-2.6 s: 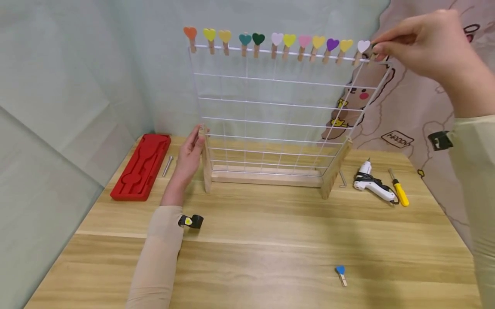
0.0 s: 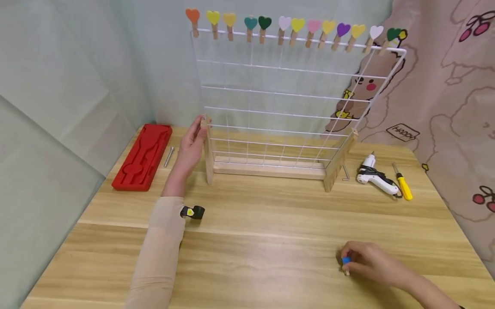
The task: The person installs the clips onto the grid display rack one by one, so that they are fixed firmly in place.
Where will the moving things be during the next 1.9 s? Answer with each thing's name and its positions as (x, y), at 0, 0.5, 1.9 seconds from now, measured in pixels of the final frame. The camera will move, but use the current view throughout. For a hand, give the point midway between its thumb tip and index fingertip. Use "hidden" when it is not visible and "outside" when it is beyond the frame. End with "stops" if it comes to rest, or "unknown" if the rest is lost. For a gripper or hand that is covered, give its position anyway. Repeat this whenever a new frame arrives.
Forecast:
blue heart clip: (346, 264) (344, 217) (417, 37)
right hand: (336, 265) (334, 221) (416, 30)

